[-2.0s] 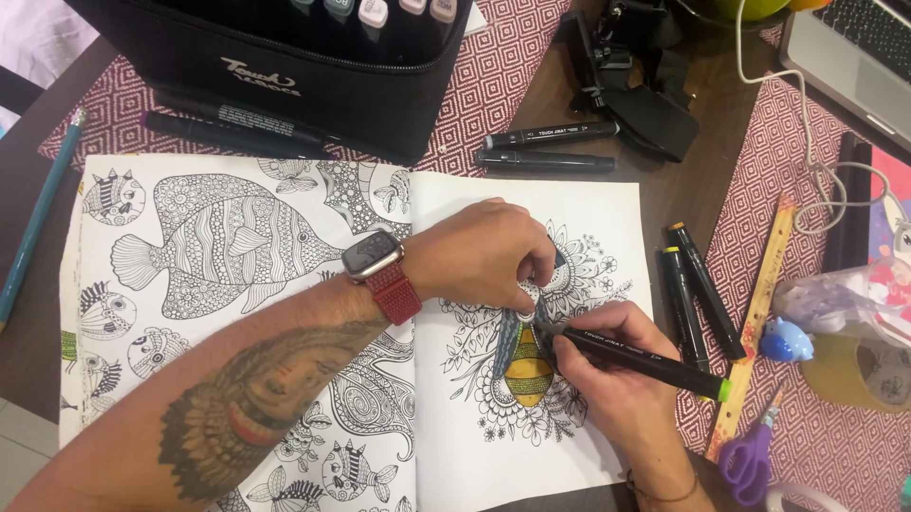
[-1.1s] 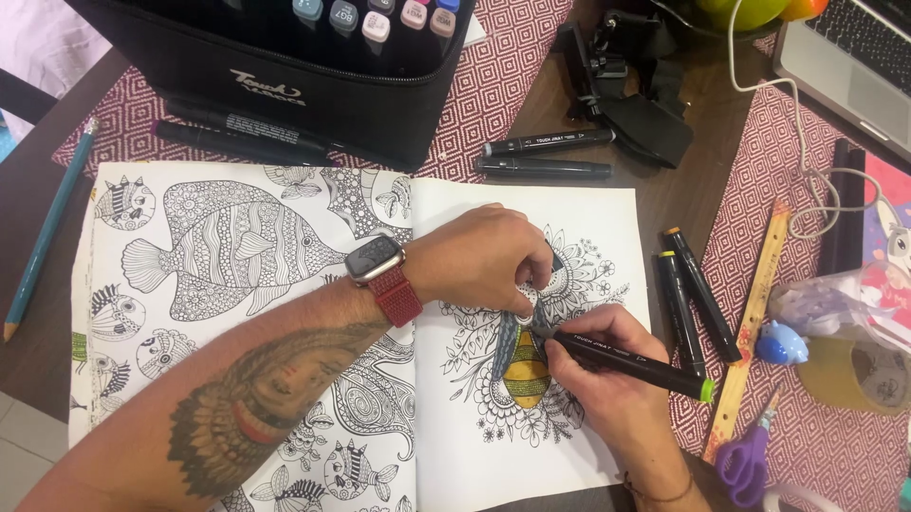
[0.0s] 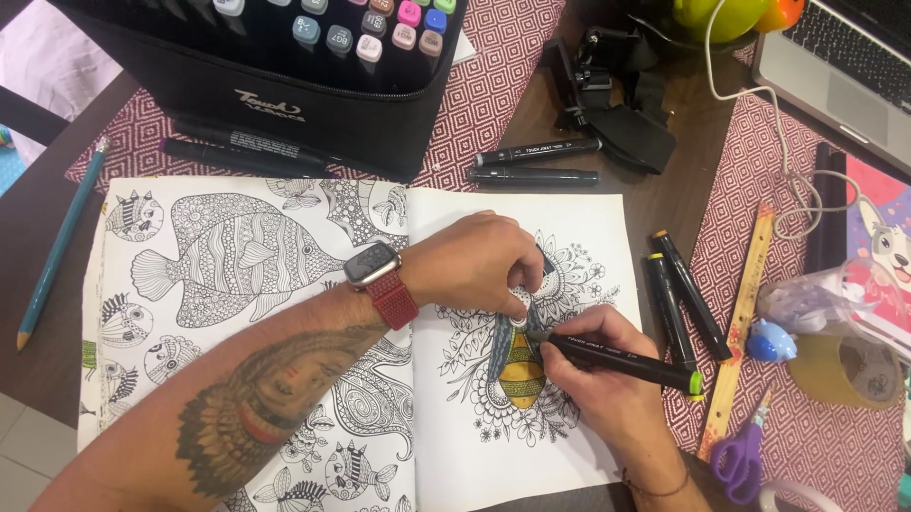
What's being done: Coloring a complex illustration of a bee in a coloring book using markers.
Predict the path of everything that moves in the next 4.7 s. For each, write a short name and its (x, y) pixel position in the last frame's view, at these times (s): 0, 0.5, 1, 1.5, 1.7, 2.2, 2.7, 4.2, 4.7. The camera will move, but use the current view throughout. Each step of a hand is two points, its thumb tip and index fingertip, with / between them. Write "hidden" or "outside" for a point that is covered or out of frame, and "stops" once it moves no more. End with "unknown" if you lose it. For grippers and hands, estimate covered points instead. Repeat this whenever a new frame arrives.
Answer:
black marker with lime green end: (616, 357) (624, 358) (616, 362) (616, 362) (617, 363) (616, 363) (616, 362) (610, 378) (609, 374)

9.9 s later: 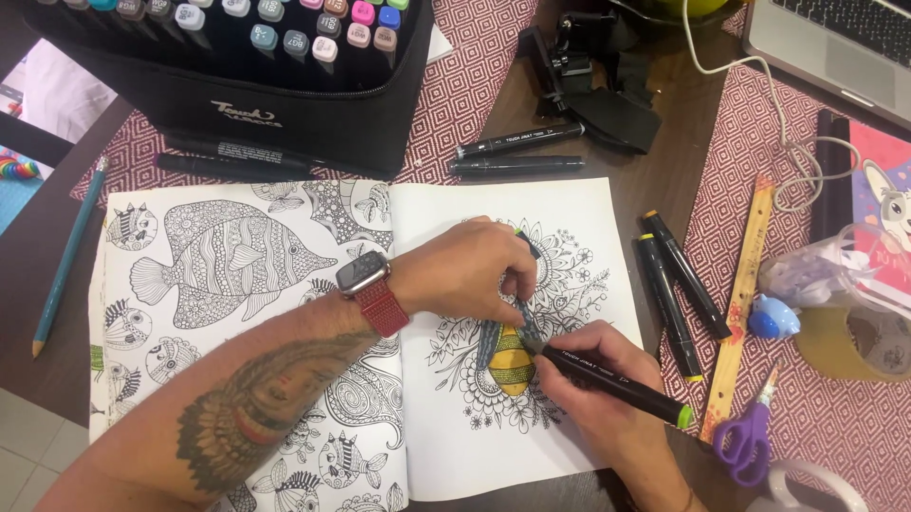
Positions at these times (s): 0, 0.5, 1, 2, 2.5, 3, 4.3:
black marker with lime green end: (606, 378) (608, 378) (612, 381) (618, 382) (669, 351) (629, 381) (645, 308)
small black marker cap with green tip: (528, 245) (528, 246) (527, 247) (529, 245) (550, 251) (521, 265) (521, 265)
left hand: (514, 325)/(516, 303) (513, 324)/(515, 305) (514, 325)/(515, 305) (514, 325)/(515, 303) (526, 297)/(526, 298) (548, 426)/(532, 323) (522, 385)/(503, 254)
right hand: (540, 371)/(552, 352) (543, 373)/(552, 356) (545, 376)/(557, 357) (548, 376)/(559, 360) (611, 329)/(600, 301) (589, 367)/(592, 328) (673, 269)/(597, 285)

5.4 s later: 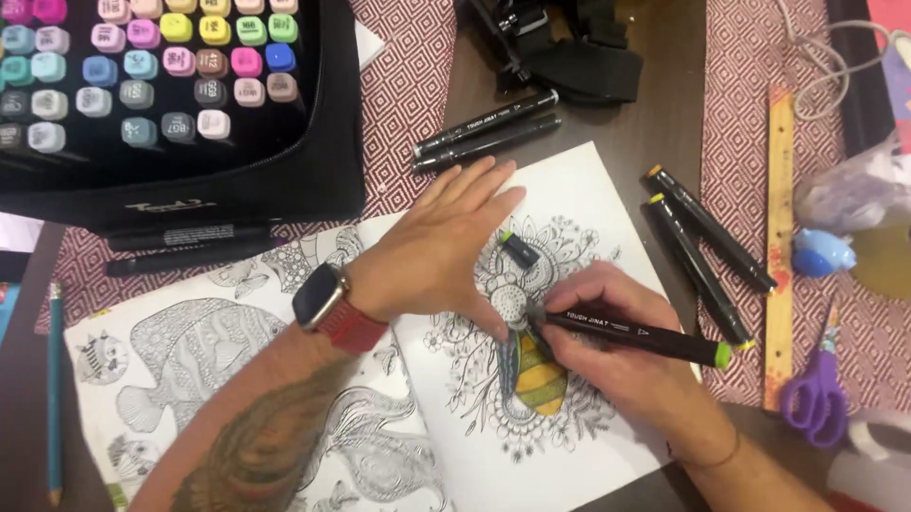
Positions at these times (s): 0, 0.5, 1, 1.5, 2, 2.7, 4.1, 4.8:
black marker with lime green end: (629, 334) (623, 369) (624, 373) (622, 373) (616, 369) (615, 364) (605, 353) (598, 374)
left hand: (492, 347)/(517, 187) (522, 326)/(527, 215) (502, 319)/(522, 216) (504, 324)/(523, 219) (502, 323)/(522, 220) (501, 322)/(520, 220) (498, 318)/(522, 221) (496, 314)/(521, 219)
right hand: (551, 340)/(553, 319) (542, 363)/(549, 342) (539, 365)/(552, 341) (535, 365)/(547, 343) (536, 365)/(546, 345) (535, 361)/(545, 343) (531, 356)/(543, 347) (531, 373)/(539, 354)

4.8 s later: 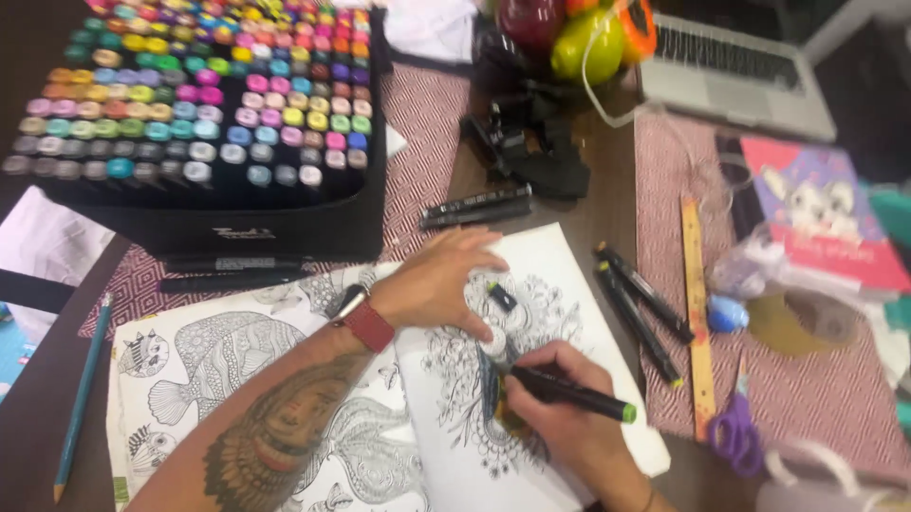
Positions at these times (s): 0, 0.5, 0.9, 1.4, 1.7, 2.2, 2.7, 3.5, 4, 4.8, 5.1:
black marker with lime green end: (568, 391) (570, 380) (572, 379) (572, 378) (573, 377) (573, 375) (574, 374) (585, 376) (575, 379) stops

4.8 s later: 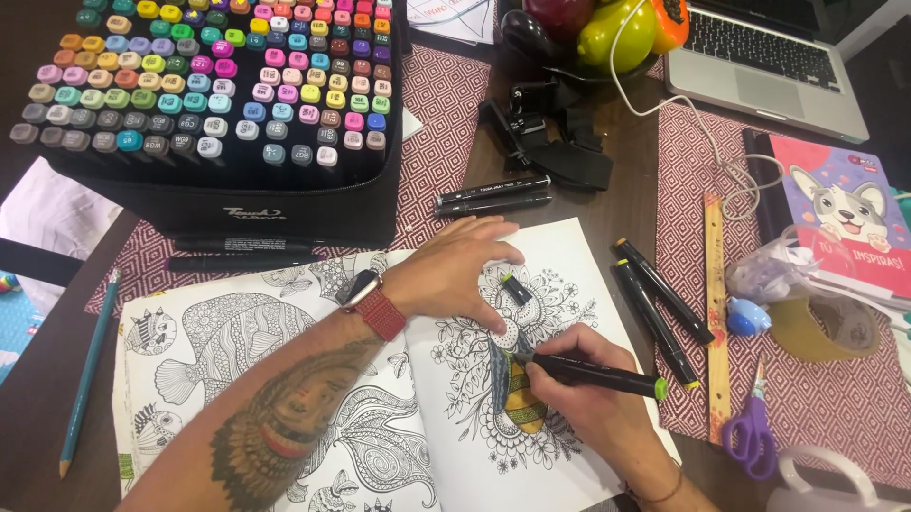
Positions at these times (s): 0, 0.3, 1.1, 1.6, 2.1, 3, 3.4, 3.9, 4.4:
right hand: (533, 375)/(540, 366) (531, 374)/(538, 365) (534, 375)/(540, 366) (535, 374)/(542, 365) (535, 374)/(541, 365) (535, 376)/(541, 363) (539, 366)/(545, 346) (539, 372)/(545, 355) (536, 374)/(543, 361)

